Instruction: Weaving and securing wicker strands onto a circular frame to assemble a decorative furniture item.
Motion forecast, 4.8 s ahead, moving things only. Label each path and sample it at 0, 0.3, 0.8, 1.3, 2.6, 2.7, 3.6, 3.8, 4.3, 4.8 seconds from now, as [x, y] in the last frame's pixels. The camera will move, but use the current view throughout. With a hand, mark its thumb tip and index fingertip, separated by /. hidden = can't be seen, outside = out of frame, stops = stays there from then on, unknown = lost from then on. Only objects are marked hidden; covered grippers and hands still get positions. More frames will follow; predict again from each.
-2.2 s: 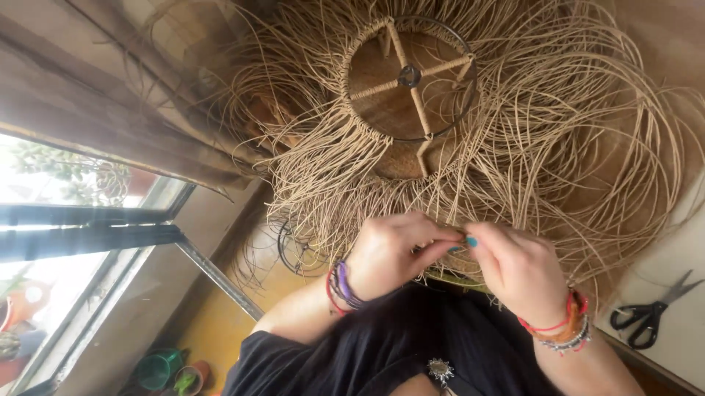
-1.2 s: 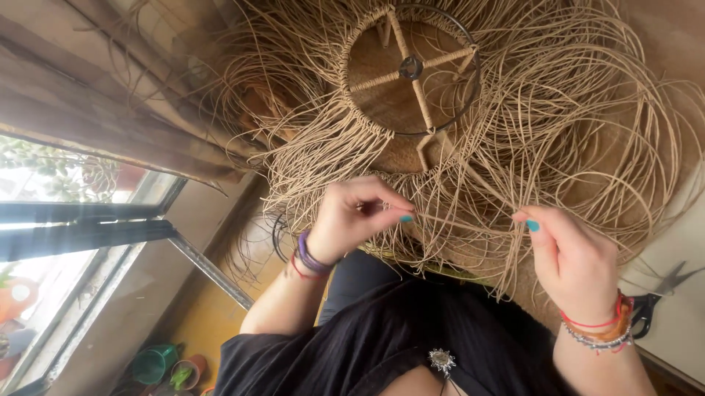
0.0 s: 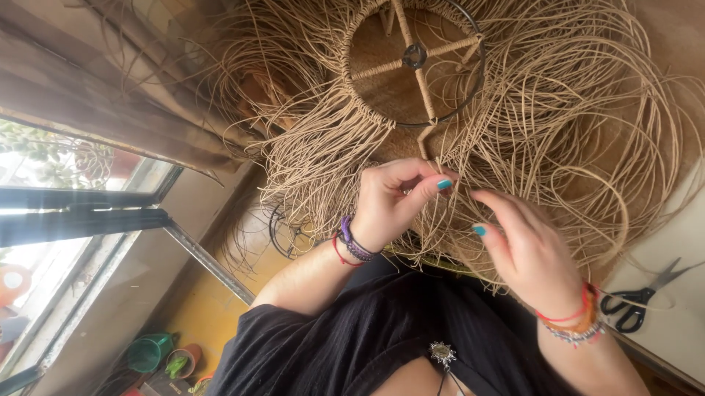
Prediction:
tan wicker strand: [463, 189] [456, 171] [429, 181] [474, 220] [433, 201] [431, 200] [411, 125] [426, 127] [441, 140] [431, 136]
left hand: [448, 181]/[450, 181] [448, 166]/[451, 173] [314, 123]/[322, 127] [460, 219]/[464, 215] [419, 199]/[420, 199] [410, 200]/[417, 195] [402, 131]/[407, 125] [399, 148]/[407, 159] [447, 120]/[448, 117] [448, 73]/[449, 52]
right hand: [482, 225]/[476, 194] [465, 198]/[459, 173] [547, 228]/[536, 221] [489, 226]/[490, 226] [452, 204]/[432, 196] [453, 204]/[431, 195] [418, 121]/[412, 116] [437, 142]/[436, 123] [439, 158]/[437, 159] [437, 156]/[425, 154]

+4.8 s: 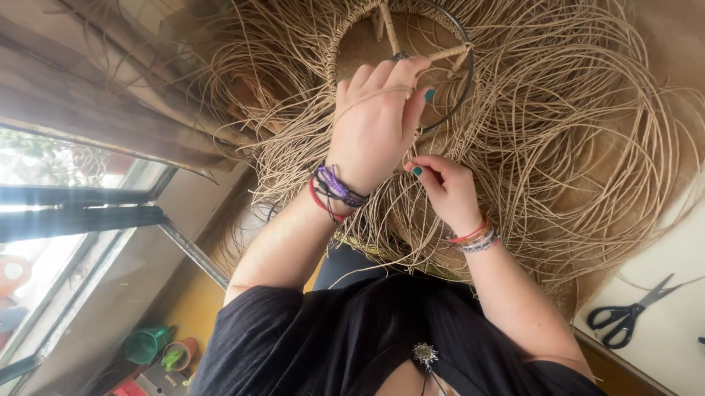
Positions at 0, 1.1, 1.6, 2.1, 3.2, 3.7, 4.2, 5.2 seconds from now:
tan wicker strand: [412, 148] [388, 155] [382, 158] [391, 122] [383, 128] [379, 132] [359, 158] [340, 140]
left hand: [424, 89]/[426, 67] [325, 222]/[310, 176] [382, 179]/[365, 137] [399, 100]/[390, 102] [369, 55]/[369, 99] [352, 75]/[368, 89] [335, 167]/[357, 153] [315, 175]/[314, 170]
right hand: [421, 167]/[409, 164] [393, 174]/[382, 174] [396, 164]/[387, 164] [402, 151]/[406, 160] [400, 163]/[406, 174] [391, 169]/[387, 175] [390, 148]/[383, 129] [381, 144]/[369, 121]

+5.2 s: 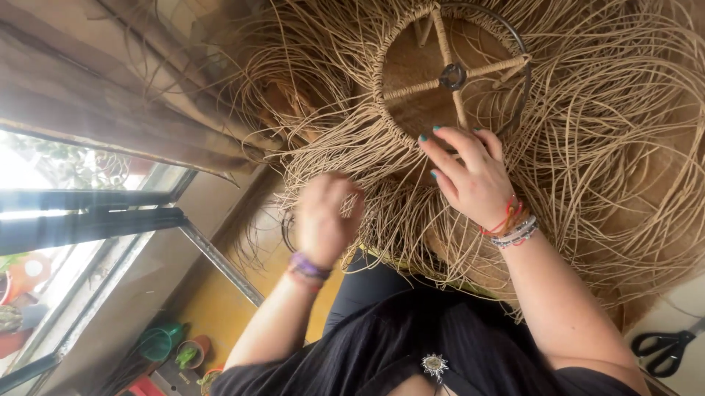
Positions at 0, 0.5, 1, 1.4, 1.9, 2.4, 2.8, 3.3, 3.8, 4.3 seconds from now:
left hand: [361, 196]/[361, 192] [369, 170]/[379, 166] [371, 105]/[373, 97] [377, 97]/[375, 91] [382, 101]/[377, 99] [381, 104]/[379, 103] [384, 106]/[382, 108] [385, 113]/[382, 115] [392, 119]/[389, 118] [398, 127]/[392, 129]
right hand: [434, 166]/[424, 143] [452, 168]/[439, 145] [446, 154]/[446, 133] [449, 156]/[448, 141] stops

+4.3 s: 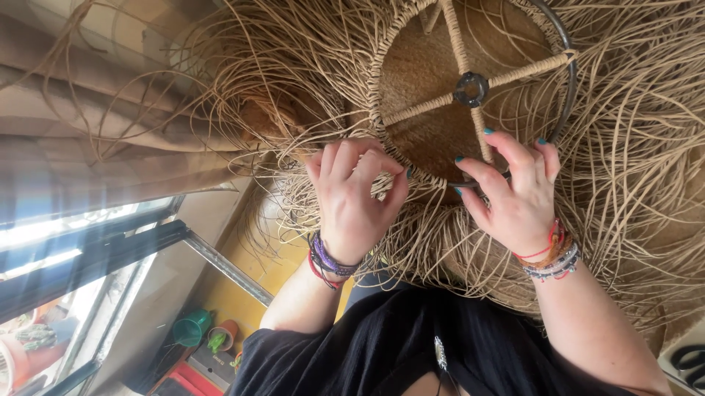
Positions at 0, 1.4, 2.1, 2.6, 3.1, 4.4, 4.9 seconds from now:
tan wicker strand: hidden hidden hidden hidden [646, 279] [617, 177] outside
left hand: [401, 167]/[393, 175] [425, 183]/[416, 191] [468, 208]/[456, 215] [628, 247]/[623, 245] [669, 252]/[664, 243] [554, 220]/[563, 220] [416, 301]/[427, 304]
right hand: [461, 181]/[464, 164] [460, 184]/[463, 164] [459, 196]/[469, 164] [591, 333]/[591, 299] [653, 362]/[680, 338] [596, 371]/[582, 314] [646, 372]/[607, 382]

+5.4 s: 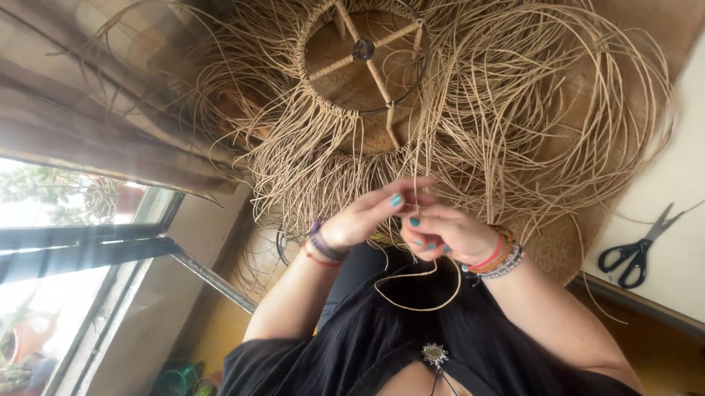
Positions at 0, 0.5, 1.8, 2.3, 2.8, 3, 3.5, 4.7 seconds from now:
tan wicker strand: [419, 308] [454, 289] [429, 266] [428, 275] [421, 266] [419, 267] [399, 200] [392, 179]
left hand: [402, 194]/[435, 184] [402, 171]/[418, 172] [406, 162]/[419, 192] [438, 177]/[464, 208] [426, 175]/[448, 174] [423, 174]/[445, 174] [321, 135]/[338, 143] [312, 179]/[322, 179]
right hand: [409, 219]/[422, 244] [441, 185]/[436, 190] [431, 229]/[434, 248] [441, 211]/[431, 223] [438, 218]/[426, 231] [436, 223]/[426, 233] [457, 222]/[444, 223] [471, 186]/[461, 185]

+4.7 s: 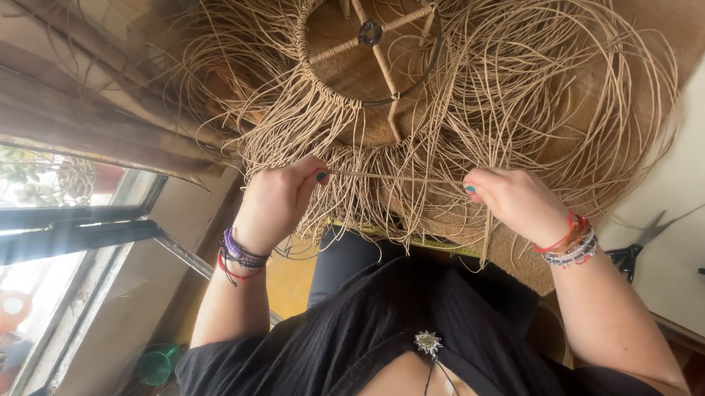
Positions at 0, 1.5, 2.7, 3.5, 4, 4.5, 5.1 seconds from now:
tan wicker strand: [397, 178] [392, 185] [373, 105] [395, 124] [392, 113] [385, 115] [378, 120]
left hand: [313, 177]/[323, 177] [288, 199]/[308, 206] [383, 141]/[363, 102] [396, 93]/[392, 98] [376, 88]/[377, 57] [336, 142]/[356, 118] [376, 135]/[382, 121]
right hand: [476, 188]/[465, 186] [486, 170]/[476, 166] [378, 94]/[383, 101] [406, 134]/[407, 133] [400, 128]/[391, 128] [391, 133]/[379, 136] [385, 131]/[378, 133]

